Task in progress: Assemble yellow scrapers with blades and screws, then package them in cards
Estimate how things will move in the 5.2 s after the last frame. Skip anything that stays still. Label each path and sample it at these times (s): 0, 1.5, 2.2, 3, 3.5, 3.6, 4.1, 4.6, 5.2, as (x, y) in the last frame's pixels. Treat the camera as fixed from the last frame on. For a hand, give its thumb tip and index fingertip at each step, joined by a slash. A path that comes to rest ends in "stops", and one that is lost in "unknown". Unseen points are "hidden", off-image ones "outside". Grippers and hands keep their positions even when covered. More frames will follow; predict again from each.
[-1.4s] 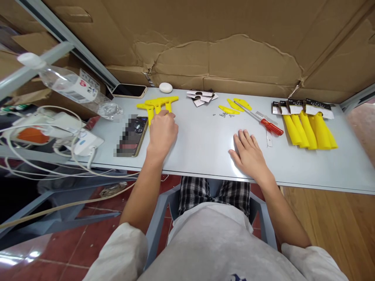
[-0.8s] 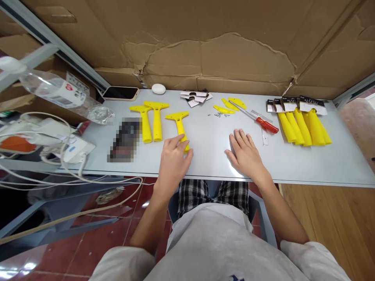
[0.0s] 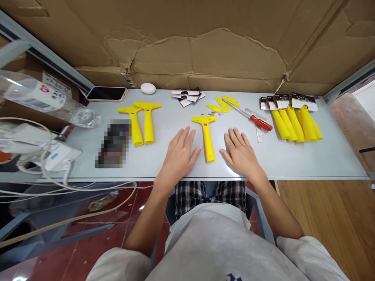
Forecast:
red-handled screwdriver: (250, 117) (245, 115) (258, 116) stops
metal scraper blade: (259, 135) (259, 135) (254, 127) (225, 122) (227, 123) (228, 123) (224, 115) (214, 112) (210, 114)
metal scraper blade: hidden hidden hidden (233, 130) (240, 138) stops
left hand: (200, 147)/(195, 131) (195, 134)/(194, 128) (193, 134)/(194, 127) (194, 133)/(193, 126) (194, 127)/(195, 120) (195, 125)/(196, 120) (201, 129)/(200, 127) (211, 122)/(215, 117) (205, 118)/(209, 114)
right hand: (221, 150)/(225, 134) (249, 120)/(248, 115) (254, 129)/(254, 124) (234, 133)/(229, 130) (237, 134)/(232, 122) (237, 136)/(232, 122) (237, 129)/(228, 120) (222, 124)/(224, 114) (222, 123)/(226, 117)

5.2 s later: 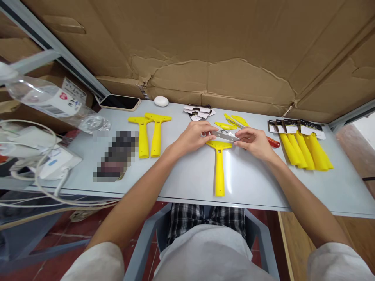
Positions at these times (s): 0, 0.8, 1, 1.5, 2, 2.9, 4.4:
metal scraper blade: (225, 137) (224, 137) (223, 137) (220, 139) (219, 141) stops
left hand: (215, 136)/(219, 132) (213, 137)/(214, 139) (212, 138)/(216, 135) (208, 139)/(214, 138) (208, 143)/(214, 139) (209, 143)/(214, 143) (210, 142)/(215, 143)
right hand: (232, 144)/(236, 137) (233, 138)/(235, 135) (232, 138)/(236, 138) (228, 142)/(229, 139) (229, 142)/(228, 143) (230, 147)/(225, 147) (230, 148)/(223, 148)

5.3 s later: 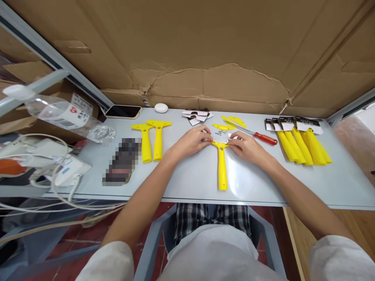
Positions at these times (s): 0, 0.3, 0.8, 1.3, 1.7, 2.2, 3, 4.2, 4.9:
yellow blade cover plate: (221, 126) (221, 126) (221, 126) (221, 126) (221, 126) (221, 126) (227, 120) (218, 135) (221, 139)
left hand: (210, 142)/(213, 143) (209, 142)/(213, 143) (209, 142)/(212, 143) (204, 132)/(208, 126) (204, 135)/(210, 132) (203, 136)/(211, 133) (204, 130)/(209, 127) (215, 139)/(214, 130) (215, 139)/(212, 134)
right hand: (231, 146)/(226, 146) (231, 146)/(226, 146) (232, 146)/(227, 146) (241, 137)/(232, 133) (240, 139)/(229, 138) (232, 131)/(229, 131) (231, 124)/(230, 127) (227, 135)/(227, 131) (227, 145)/(227, 138)

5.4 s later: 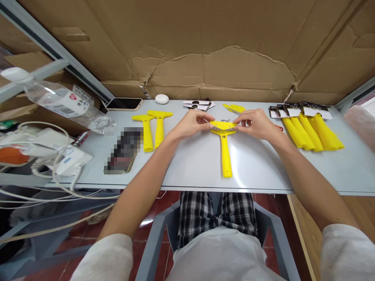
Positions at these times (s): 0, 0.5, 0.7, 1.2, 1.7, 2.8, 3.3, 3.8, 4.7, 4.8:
left hand: (215, 128)/(214, 122) (213, 129)/(215, 125) (213, 130)/(215, 126) (213, 131)/(214, 127) (212, 131)/(215, 128) (212, 131)/(215, 129) (205, 132)/(209, 123) (204, 148)/(207, 139) stops
right hand: (234, 127)/(232, 126) (234, 130)/(231, 129) (234, 130)/(231, 129) (235, 131)/(232, 130) (234, 135)/(231, 133) (234, 133)/(229, 134) (240, 130)/(234, 125) (240, 153)/(239, 138) stops

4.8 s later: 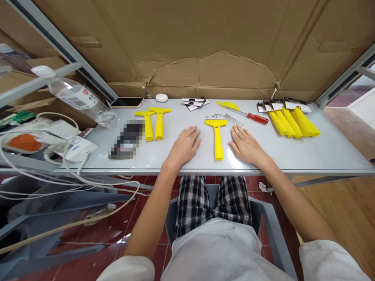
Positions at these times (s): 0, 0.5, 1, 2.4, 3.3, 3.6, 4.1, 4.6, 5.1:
small screw: hidden hidden hidden (223, 113) (215, 119) (213, 120) stops
left hand: (199, 139)/(201, 132) (199, 139)/(200, 131) (199, 139)/(200, 132) (199, 119)/(206, 117) (195, 121)/(204, 122) (196, 121)/(205, 123) stops
right hand: (229, 142)/(230, 131) (229, 141)/(229, 136) (230, 111)/(225, 111) (226, 113)/(223, 114) (220, 118)/(215, 121) (221, 118)/(213, 121) (221, 118)/(214, 121) (221, 119)/(212, 122) (220, 120)/(210, 123)

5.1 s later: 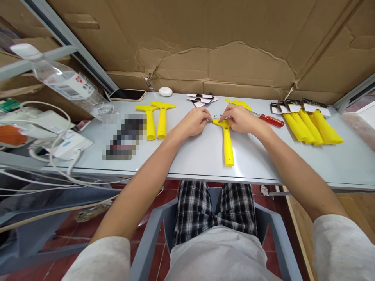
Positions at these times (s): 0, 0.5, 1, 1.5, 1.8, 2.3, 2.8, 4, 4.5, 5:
left hand: (205, 121)/(213, 123) (205, 121)/(213, 123) (205, 121)/(213, 123) (204, 120)/(213, 122) (204, 120)/(212, 122) (206, 120)/(213, 122) (212, 124)/(213, 116) stops
right hand: (230, 120)/(219, 122) (229, 120)/(218, 122) (229, 120)/(218, 122) (227, 120)/(218, 122) (237, 111)/(228, 110) (249, 132)/(241, 122) (247, 134)/(241, 123) (232, 111)/(227, 110) (231, 112)/(225, 113) (231, 115)/(229, 116)

